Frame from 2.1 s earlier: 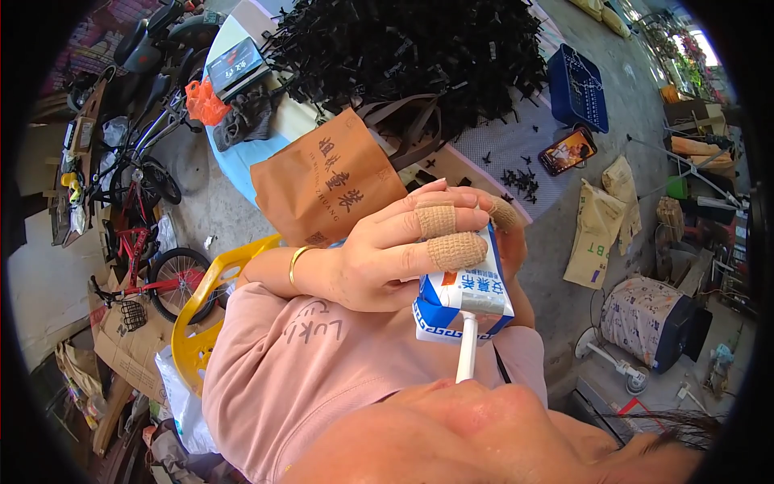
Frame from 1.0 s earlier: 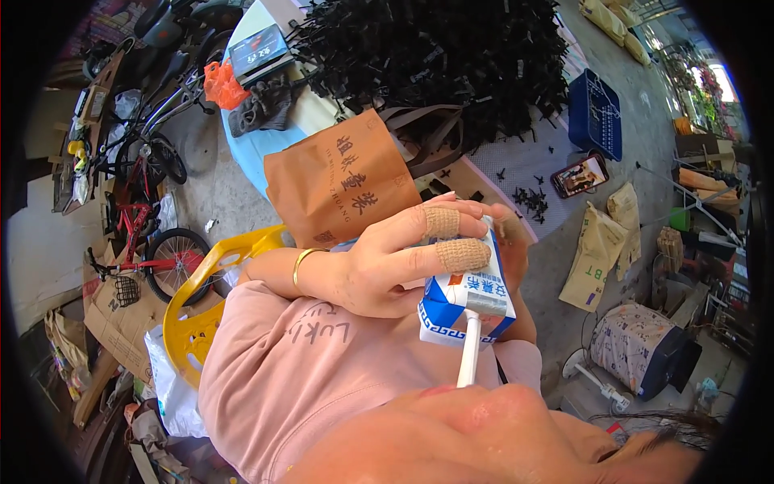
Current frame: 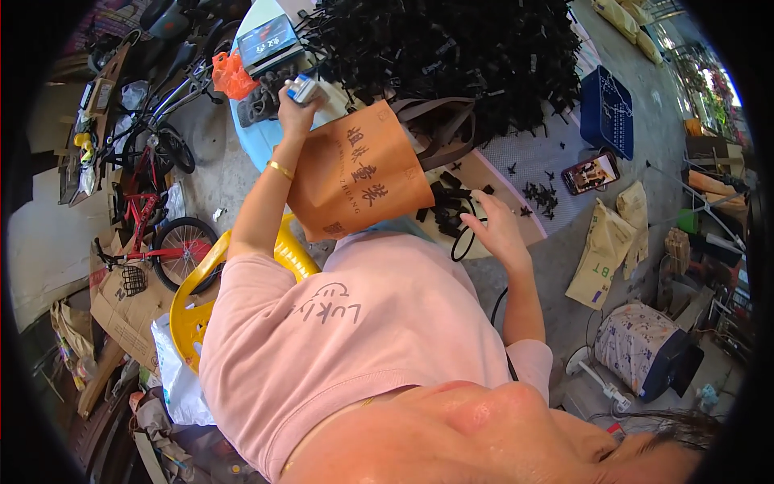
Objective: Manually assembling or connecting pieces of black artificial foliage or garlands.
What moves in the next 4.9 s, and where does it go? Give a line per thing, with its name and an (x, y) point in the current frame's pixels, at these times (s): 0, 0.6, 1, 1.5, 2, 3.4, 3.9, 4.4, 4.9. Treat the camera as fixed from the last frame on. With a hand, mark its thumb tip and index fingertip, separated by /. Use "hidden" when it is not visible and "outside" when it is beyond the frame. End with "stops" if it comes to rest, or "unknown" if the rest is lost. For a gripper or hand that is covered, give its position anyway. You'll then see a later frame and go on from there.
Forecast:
orange tote bag with brown handles: (358, 171) (358, 171) (357, 179) (327, 170) (328, 157) (336, 152) stops
small metal clipper: hidden hidden (506, 215) (506, 215) (506, 215) (540, 195) (515, 195) (495, 206) (491, 204)
small black plastic piece: hidden hidden hidden hidden hidden (476, 138) (473, 164) (459, 200) (469, 200)
left hand: (321, 99)/(292, 87) (369, 120)/(349, 101) (407, 190)/(414, 168) (328, 122)/(325, 115) (334, 122)/(332, 103) (474, 148)/(472, 134) (479, 170)/(474, 158) (452, 193)/(459, 186) (473, 216)/(472, 184)
right hand: (465, 218)/(476, 192) (484, 239)/(495, 210) (494, 243)/(487, 228) (429, 217)/(425, 195) (407, 230)/(412, 222) (529, 186)/(526, 182) (488, 190)/(494, 182) (474, 202)/(472, 199) (482, 198)/(473, 200)

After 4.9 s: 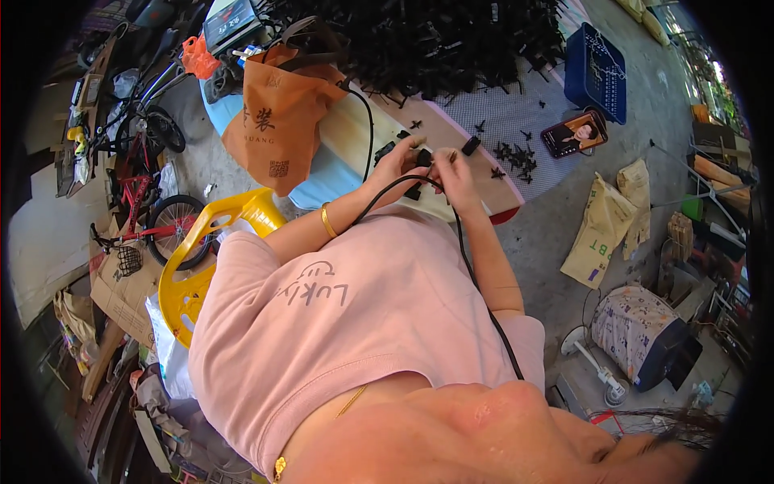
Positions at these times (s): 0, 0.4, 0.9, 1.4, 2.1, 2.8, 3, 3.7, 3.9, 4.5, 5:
small metal clipper: (439, 159) (436, 160) (429, 164) (427, 170) (435, 161) (428, 166) (427, 166) (439, 96) (439, 102) (438, 140) (429, 142)
small black plastic piece: hidden hidden hidden hidden hidden hidden hidden hidden (430, 97) (418, 139) (413, 133)
left hand: (427, 174)/(427, 140) (423, 166)/(420, 150) (419, 167)/(421, 154) (415, 174)/(415, 162) (420, 160)/(429, 146) (423, 173)/(423, 154) (424, 171)/(422, 155) (407, 186)/(417, 161) (406, 158)/(407, 138) (408, 120)/(436, 131) (417, 144)/(422, 128)
right hand: (438, 155)/(430, 158) (444, 156)/(435, 158) (429, 166)/(424, 167) (426, 173)/(420, 177) (428, 163)/(432, 156) (428, 169)/(423, 174) (427, 167)/(420, 172) (428, 96)/(445, 91) (430, 100)/(444, 97) (439, 145)/(434, 125) (438, 143)/(432, 144)

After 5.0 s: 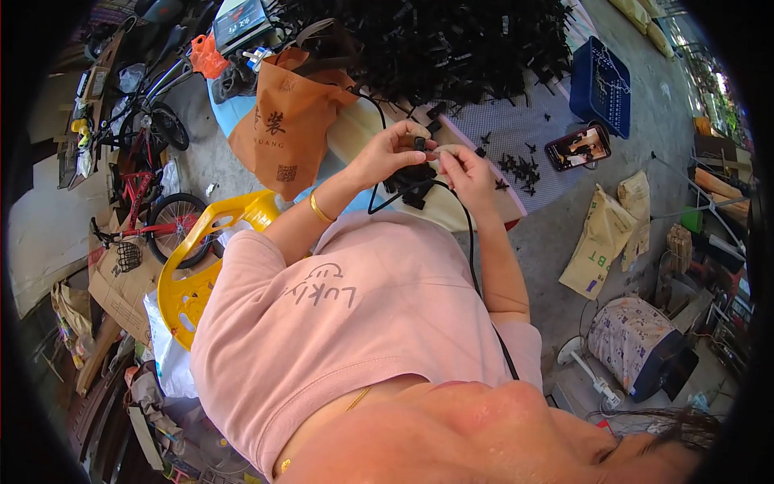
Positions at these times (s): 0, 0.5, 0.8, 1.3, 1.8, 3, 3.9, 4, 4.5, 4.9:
small metal clipper: (437, 155) (431, 156) (435, 159) (460, 163) (441, 160) (425, 129) (443, 150) (445, 150) (442, 165) (435, 158)
small black plastic piece: (420, 144) (419, 152) (420, 157) (437, 166) (427, 160) (414, 173) hidden hidden hidden hidden
small black plastic piece: hidden hidden hidden hidden hidden (426, 128) (431, 144) (431, 145) (426, 154) (426, 152)
left hand: (424, 156)/(429, 140) (427, 162)/(427, 146) (427, 170)/(428, 152) (417, 168)/(426, 133) (426, 173)/(420, 161) (420, 180)/(419, 169) (424, 156)/(427, 142) (425, 158)/(428, 143) (421, 175)/(430, 149) (428, 166)/(427, 149)
right hand: (444, 155)/(438, 155) (432, 157)/(424, 160) (433, 162)/(427, 165) (446, 168)/(449, 160) (433, 170)/(431, 159) (418, 133)/(427, 127) (438, 156)/(435, 146) (439, 155)/(437, 146) (439, 169)/(435, 165) (437, 161)/(432, 163)

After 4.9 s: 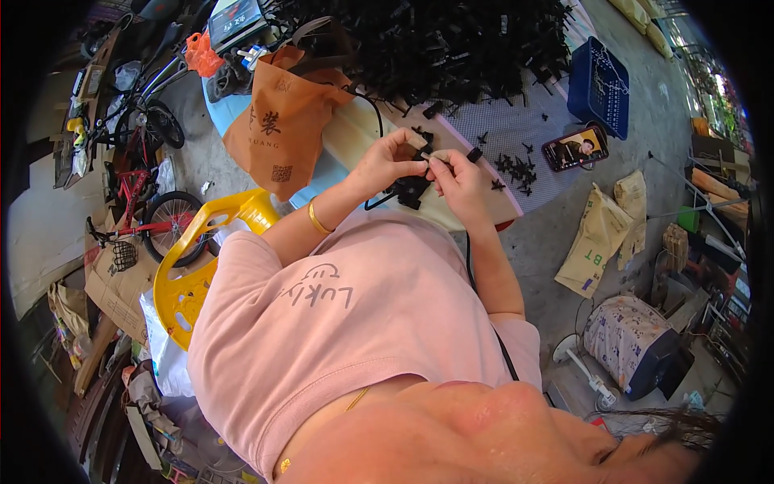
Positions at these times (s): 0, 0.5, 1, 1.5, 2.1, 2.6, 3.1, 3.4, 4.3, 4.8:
small black plastic piece: (423, 152) (418, 156) (415, 138) (426, 157) (419, 151) (408, 169) hidden hidden hidden hidden
left hand: (424, 167)/(424, 150) (423, 166)/(421, 154) (413, 128)/(426, 123) (432, 176)/(441, 148) (423, 164)/(426, 145) (410, 181)/(416, 162) (422, 156)/(430, 123) (417, 159)/(433, 125) (423, 160)/(424, 141) (424, 165)/(422, 128)
right hand: (434, 161)/(429, 163) (430, 165)/(424, 171) (440, 162)/(444, 152) (431, 157)/(439, 153) (431, 156)/(425, 163) (438, 154)/(439, 146) (422, 167)/(424, 162) (423, 166)/(426, 161) (432, 154)/(425, 159) (431, 154)/(430, 154)

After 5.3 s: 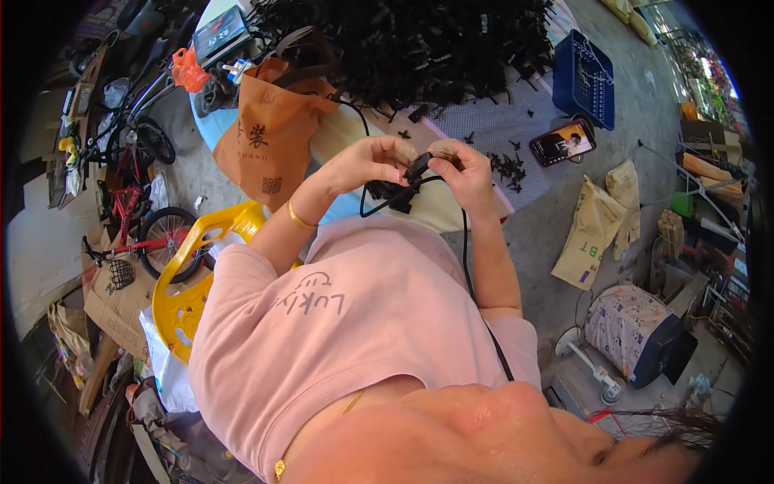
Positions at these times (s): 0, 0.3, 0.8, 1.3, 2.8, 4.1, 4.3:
small metal clipper: (443, 156) (425, 160) (419, 161) (438, 126) (410, 149) stops
small black plastic piece: (418, 166) (407, 162) (402, 155) (396, 156) hidden hidden hidden
small black plastic piece: (418, 114) (418, 114) (418, 114) (418, 114) (396, 144) (398, 149) (408, 154)
left hand: (401, 182)/(414, 157) (408, 177)/(404, 164) (408, 167)/(408, 151) (401, 166)/(398, 149) (400, 158)/(407, 135) (400, 162)/(401, 132) (409, 169)/(409, 129)
right hand: (429, 163)/(431, 154) (417, 164)/(417, 156) (418, 163)/(414, 165) (426, 130)/(424, 121) (408, 151)/(406, 159) (409, 156)/(407, 158) (410, 155)/(410, 148)

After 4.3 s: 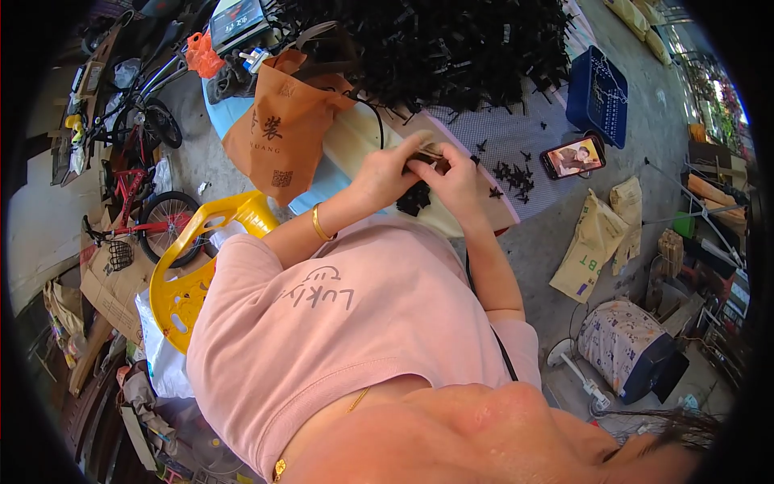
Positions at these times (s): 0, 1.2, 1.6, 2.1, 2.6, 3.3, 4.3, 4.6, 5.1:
small metal clipper: (429, 154) (429, 158) (430, 161) (430, 164) (438, 137) (420, 141) (426, 148) (447, 142) (441, 152)
small black plastic piece: (422, 159) (420, 146) (422, 152) (420, 156) (406, 153) hidden hidden hidden hidden
small black plastic piece: hidden hidden hidden hidden hidden (403, 130) (412, 145) (410, 131) (424, 152)
left hand: (422, 174)/(425, 133) (421, 158)/(416, 144) (419, 163)/(425, 144) (423, 167)/(424, 152) (405, 158)/(404, 144) (408, 148)/(400, 105) (416, 155)/(412, 141) (406, 130)/(417, 116) (423, 163)/(432, 139)
right hand: (424, 160)/(424, 152) (431, 159)/(425, 160) (431, 161)/(429, 167) (432, 164)/(429, 171) (430, 143)/(431, 137) (416, 144)/(415, 138) (422, 149)/(416, 157) (435, 148)/(435, 147) (428, 157)/(435, 150)

